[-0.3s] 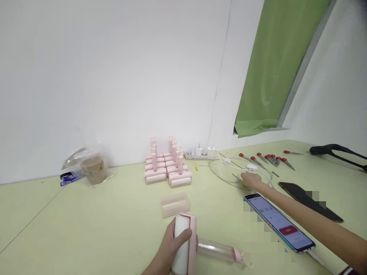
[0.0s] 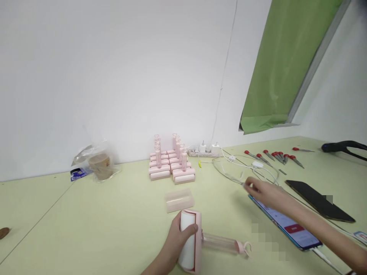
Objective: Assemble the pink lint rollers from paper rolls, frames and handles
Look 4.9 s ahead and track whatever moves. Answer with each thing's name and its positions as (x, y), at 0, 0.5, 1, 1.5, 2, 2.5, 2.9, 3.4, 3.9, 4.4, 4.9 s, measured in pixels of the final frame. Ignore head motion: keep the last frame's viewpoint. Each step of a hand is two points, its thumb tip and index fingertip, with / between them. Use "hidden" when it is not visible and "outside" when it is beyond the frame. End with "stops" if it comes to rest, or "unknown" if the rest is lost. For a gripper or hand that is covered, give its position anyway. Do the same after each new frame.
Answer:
white paper roll: (187, 240) (214, 226) (215, 218) (215, 212) (196, 193) (179, 203) (180, 202) (179, 200) (178, 201) (179, 183) (182, 175)
pink roller frame: (198, 241) (247, 228) (245, 218) (243, 214) (248, 195) stops
clear handle tube: (219, 243) (237, 234) (236, 226) (240, 221) (243, 216) (247, 212) stops
pink heart-loop handle cap: (244, 248) hidden hidden hidden hidden (262, 217) stops
slim metal prying tool: (243, 184) (248, 220) (233, 207) (222, 201) (226, 197) (204, 209) (204, 209) (205, 208) (205, 209) (201, 178) hidden
left hand: (197, 226)/(194, 220) (216, 217)/(216, 210) (219, 207)/(215, 203) (216, 202)/(209, 196) (198, 200)/(192, 193) (175, 210)/(174, 201) (176, 208)/(175, 200) (175, 207)/(174, 198) (174, 208)/(173, 199) (181, 191)/(177, 181) (185, 177)/(179, 168)
right hand: (243, 187)/(246, 191) (254, 224)/(247, 222) (244, 214)/(230, 204) (234, 212)/(223, 203) (229, 200)/(219, 197) (205, 209)/(196, 205) (204, 209)/(195, 204) (205, 209)/(196, 205) (205, 210)/(196, 205) (207, 182)/(200, 180) (182, 191)/(179, 172)

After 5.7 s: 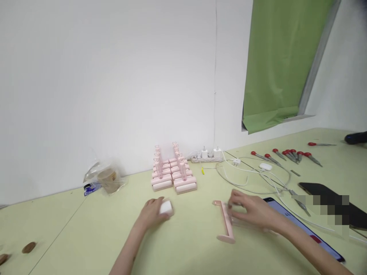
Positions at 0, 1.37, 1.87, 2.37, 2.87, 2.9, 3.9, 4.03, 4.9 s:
white paper roll: (165, 208) (119, 214) stops
translucent pink roller cover: (166, 215) (121, 222) stops
pink roller frame: (227, 221) (181, 217) (203, 216) (203, 216) (203, 216) (203, 216) (203, 216) (203, 216) (225, 194)
clear handle tube: (248, 222) hidden (217, 188) (200, 215) (199, 212) (200, 215) (177, 226) (188, 207) hidden
pink heart-loop handle cap: hidden hidden (213, 206) (211, 205) (208, 204) (209, 208) (229, 207) hidden hidden
slim metal prying tool: hidden hidden hidden hidden (204, 198) (207, 202) (241, 215) (224, 214) (238, 200)
left hand: (166, 215)/(165, 200) (182, 217)/(176, 213) (216, 218)/(206, 203) (199, 193)/(206, 202) (199, 219)/(202, 212) (200, 221)/(202, 215) (181, 226)/(181, 217) (190, 208)/(191, 201) (226, 194)/(224, 190)

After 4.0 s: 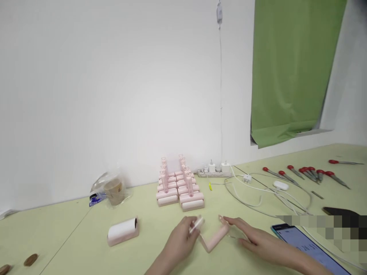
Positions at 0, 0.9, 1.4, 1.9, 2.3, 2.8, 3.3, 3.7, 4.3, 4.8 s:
pink roller frame: (216, 237) (237, 215) (234, 216) stops
clear handle tube: (196, 226) hidden hidden hidden (229, 214) stops
slim metal prying tool: (236, 238) (251, 222) (232, 217) (222, 226) (214, 234) (202, 245) (202, 252) (195, 250) stops
white paper roll: (193, 204) (193, 204) (194, 206) (185, 206) (168, 259) (178, 268) outside outside (181, 245) (178, 245)
translucent pink roller cover: (193, 207) (193, 207) (194, 209) (181, 222) stops
pink roller frame: (192, 197) (192, 197) (192, 200) (185, 201) (177, 263) (185, 269) outside outside outside outside
clear handle tube: (190, 186) (190, 186) (190, 190) (203, 198) (197, 263) (199, 266) outside outside outside outside
pink heart-loop handle cap: (189, 174) (189, 174) (189, 179) (220, 191) (224, 261) outside outside outside outside outside
left hand: (198, 227)/(199, 219) (237, 214)/(234, 209) (188, 212)/(187, 201) (174, 225)/(165, 205) (176, 237)/(178, 238) (187, 249)/(184, 241) (191, 258)/(190, 253) (193, 254)/(189, 250) (190, 245)/(179, 240) (178, 250)/(175, 234)
right hand: (239, 234)/(222, 214) (251, 223)/(247, 224) (223, 214)/(219, 212) (198, 199)/(198, 197) (212, 232)/(204, 218) (205, 249)/(196, 245) (206, 253)/(196, 257) (204, 258)/(193, 242) (207, 251)/(203, 252) (196, 250)/(203, 270)

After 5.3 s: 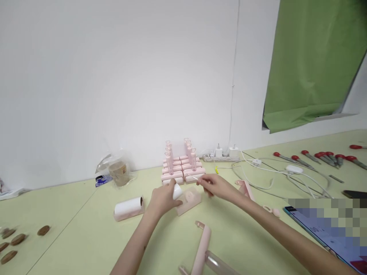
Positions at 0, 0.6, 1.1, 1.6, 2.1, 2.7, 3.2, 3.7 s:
slim metal prying tool: (201, 180) (186, 193) (179, 219) (192, 184) (216, 159) (215, 248) (225, 232) (235, 214)
white paper roll: (177, 191) (178, 172) (166, 173) (175, 172) (186, 204) (131, 210) (126, 212) (126, 212)
translucent pink roller cover: (188, 202) (188, 202) (188, 202) (188, 202) (188, 212) (132, 219) (128, 220) (128, 220)
pink roller frame: (202, 249) (202, 249) (202, 249) (202, 249) (202, 249) (202, 250) (197, 238) (193, 228)
clear handle tube: (221, 266) (221, 266) (221, 266) (221, 266) (221, 266) (221, 260) (225, 240) (230, 218)
left hand: (180, 200)/(176, 187) (183, 167)/(177, 161) (170, 167)/(160, 162) (178, 174)/(173, 163) (188, 212)/(188, 196) (143, 209)/(134, 193) unknown
right hand: (198, 179)/(197, 186) (180, 195)/(177, 189) (184, 218)/(185, 222) (191, 185)/(188, 186) (209, 165)/(204, 170) (222, 266)/(221, 255) unknown

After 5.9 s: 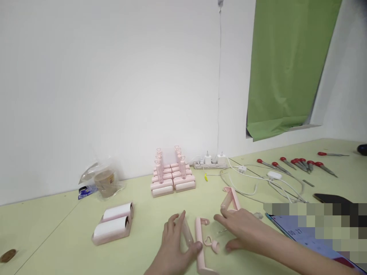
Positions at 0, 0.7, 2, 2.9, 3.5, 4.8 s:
slim metal prying tool: hidden (195, 175) (206, 205) (185, 240) (186, 239) (176, 201)
pink roller frame: (200, 244) (230, 207) (229, 204) stops
clear handle tube: (187, 231) hidden hidden (236, 203) stops
white paper roll: (185, 185) (185, 185) (161, 255) (175, 256) (176, 259) (170, 214)
pink roller frame: (184, 180) (184, 180) (173, 257) (190, 273) (194, 271) (187, 259)
clear handle tube: (183, 169) (183, 169) (199, 266) hidden hidden (207, 254)
pink heart-loop handle cap: (182, 157) (182, 157) outside (228, 257) (225, 246) (226, 244)
pink round roll end plug: hidden hidden hidden (175, 239) (171, 236) (175, 204)
left hand: (197, 245)/(184, 214) (224, 204)/(215, 189) (173, 233)/(173, 231) (188, 244)/(183, 239) (186, 240)/(178, 238) (168, 221)/(173, 210)
right hand: (228, 252)/(215, 225) (194, 178)/(193, 170) (212, 213)/(202, 205) (208, 254)/(185, 233) (204, 257)/(188, 240) (179, 215)/(174, 208)

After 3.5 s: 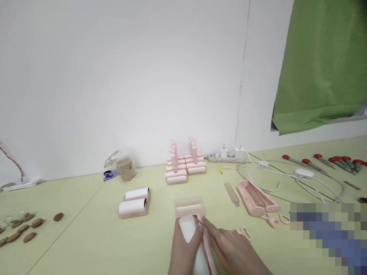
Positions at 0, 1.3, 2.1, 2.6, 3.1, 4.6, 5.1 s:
slim metal prying tool: (201, 224) (191, 188) (211, 154) (195, 194) (219, 176) (239, 225) (224, 210)
white paper roll: (192, 238) (185, 200) (191, 183) (172, 164) (194, 204) (127, 212) (127, 212)
translucent pink roller cover: (190, 207) (190, 207) (190, 207) (190, 207) (194, 215) (129, 221) (129, 221)
pink roller frame: (209, 251) (203, 239) (203, 239) (203, 239) (203, 239) hidden (189, 227)
clear handle tube: hidden (222, 239) (222, 239) (222, 239) (222, 239) hidden (222, 208)
pink round roll end plug: (186, 218) (191, 191) (189, 204) (189, 204) hidden hidden hidden
left hand: (201, 224)/(193, 222) (183, 205)/(188, 196) (195, 188)/(195, 179) (175, 161)/(165, 153) (201, 213)/(199, 197) unknown
right hand: (219, 241)/(202, 224) (195, 202)/(189, 195) (206, 161)/(204, 158) (190, 181)/(187, 185) (213, 158)/(206, 159) (211, 248)/(208, 246) (218, 215)/(216, 207)

